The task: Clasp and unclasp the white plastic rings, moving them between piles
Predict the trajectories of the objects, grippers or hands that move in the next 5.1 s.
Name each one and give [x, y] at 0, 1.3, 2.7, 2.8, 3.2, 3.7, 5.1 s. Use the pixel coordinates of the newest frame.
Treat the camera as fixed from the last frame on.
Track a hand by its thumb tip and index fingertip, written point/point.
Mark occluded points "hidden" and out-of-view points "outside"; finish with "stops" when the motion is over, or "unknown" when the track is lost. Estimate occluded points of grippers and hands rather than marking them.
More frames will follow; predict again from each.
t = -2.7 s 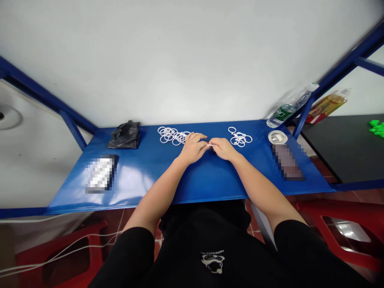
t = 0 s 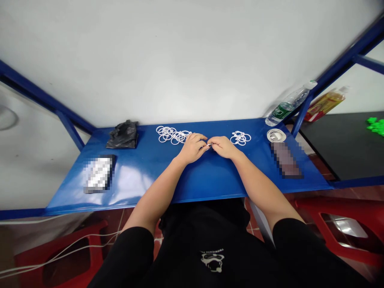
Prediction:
white plastic ring: hidden [233, 139] [206, 143] [206, 143] [207, 144] [209, 144] hidden
left hand: [209, 146]/[207, 148] [197, 139]/[194, 140] [204, 141]/[204, 144] [204, 142]/[204, 144] [205, 142]/[205, 144] [208, 145]/[208, 146] [203, 142]/[201, 140]
right hand: [213, 145]/[207, 148] [232, 137]/[231, 130] [211, 143]/[201, 137] [211, 143]/[201, 138] [212, 144]/[202, 144] [214, 144]/[206, 146] [220, 138]/[211, 135]

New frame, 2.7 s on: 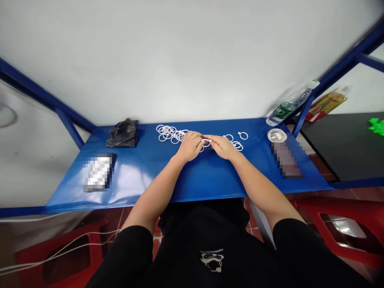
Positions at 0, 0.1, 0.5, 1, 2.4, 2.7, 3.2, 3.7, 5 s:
white plastic ring: [229, 138] [229, 138] [229, 138] [229, 138] [222, 138] [205, 145] [204, 148] [205, 150] [205, 143]
right hand: [211, 142]/[201, 136] [211, 142]/[201, 137] [212, 144]/[202, 143] [214, 144]/[207, 146] [221, 137]/[211, 134] [207, 146]/[201, 145] [208, 144]/[204, 144] [208, 146]/[207, 146] [211, 142]/[206, 141]

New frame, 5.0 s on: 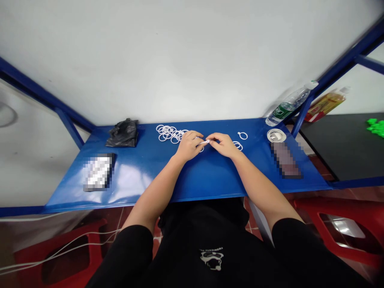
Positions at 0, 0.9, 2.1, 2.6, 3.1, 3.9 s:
white plastic ring: [243, 135] [226, 146] [206, 147] [207, 148] [191, 133] hidden
left hand: [206, 142]/[204, 144] [190, 134]/[192, 133] [206, 142]/[203, 145] [208, 144]/[205, 147] [194, 133]/[192, 136] [199, 137]/[198, 138]
right hand: [211, 142]/[206, 141] [222, 136]/[216, 134] [209, 142]/[208, 142] [213, 145]/[210, 147] [223, 140]/[218, 127] [223, 143]/[220, 143]

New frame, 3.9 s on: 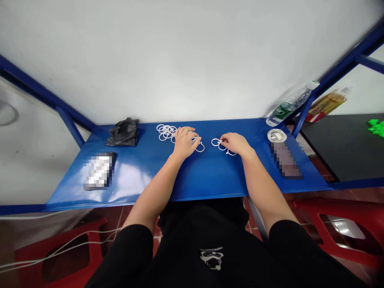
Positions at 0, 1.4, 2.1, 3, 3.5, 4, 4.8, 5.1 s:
white plastic ring: [215, 142] [206, 140] [208, 144] [207, 146] [207, 147] [209, 146] [191, 137] hidden
left hand: [199, 137]/[198, 138] [205, 141]/[204, 142] [207, 142]/[205, 144] [206, 142]/[204, 145] [204, 142]/[203, 145] [209, 145]/[206, 148] [193, 133]/[190, 132] [197, 135]/[195, 134]
right hand: [223, 142]/[220, 142] [212, 144]/[207, 137] [212, 142]/[209, 146] [211, 144]/[210, 147] [209, 146]/[209, 147] [214, 145]/[212, 148] [226, 144]/[220, 140] [221, 147]/[219, 147]

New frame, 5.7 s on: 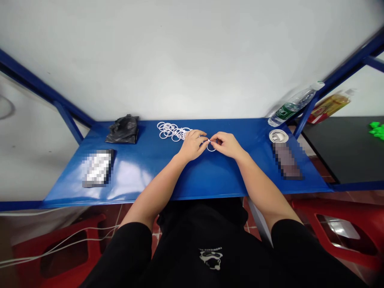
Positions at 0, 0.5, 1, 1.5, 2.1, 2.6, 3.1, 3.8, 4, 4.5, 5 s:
white plastic ring: [211, 146] [213, 142] [212, 145] [202, 135] hidden hidden hidden hidden hidden hidden hidden
white plastic ring: [232, 151] [232, 151] [232, 151] [232, 151] [218, 149] [207, 145] [206, 144] [207, 145] [206, 146] [204, 146] [203, 146]
left hand: [209, 142]/[209, 142] [208, 143]/[209, 144] [211, 144]/[209, 146] [204, 138]/[201, 142] [198, 134]/[196, 135] [206, 141]/[206, 141] [203, 142]/[206, 142] [204, 144]/[205, 145] [203, 145]/[205, 146] [201, 144]/[204, 145] [201, 143]/[204, 143]
right hand: [212, 143]/[211, 143] [211, 143]/[206, 138] [215, 144]/[212, 145] [219, 143]/[213, 132] [220, 147]/[217, 147] [209, 143]/[209, 143] [209, 144]/[210, 145] stops

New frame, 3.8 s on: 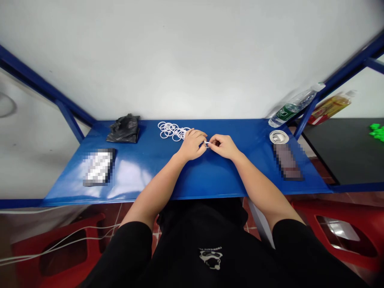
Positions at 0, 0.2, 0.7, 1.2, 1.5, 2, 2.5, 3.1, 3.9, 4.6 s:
white plastic ring: [207, 145] [206, 146] [204, 146] [203, 146] [193, 131] hidden hidden hidden hidden hidden
white plastic ring: [202, 147] [202, 147] [202, 147] [202, 147] [202, 147] [202, 147] [205, 148] [209, 142] stops
left hand: [204, 144]/[206, 145] [203, 145]/[205, 146] [201, 144]/[204, 146] [201, 143]/[204, 143] [193, 130]/[193, 130] [196, 134]/[191, 126] [203, 142]/[201, 133] [206, 137]/[207, 134] [209, 139]/[208, 141] [209, 140]/[210, 140]
right hand: [209, 145]/[210, 146] [208, 146]/[210, 147] [207, 148]/[208, 149] [207, 146]/[208, 146] [209, 141]/[208, 139] [205, 148]/[203, 141] [207, 148]/[204, 141] [210, 139]/[207, 137] [210, 139]/[208, 140] [209, 140]/[210, 140]

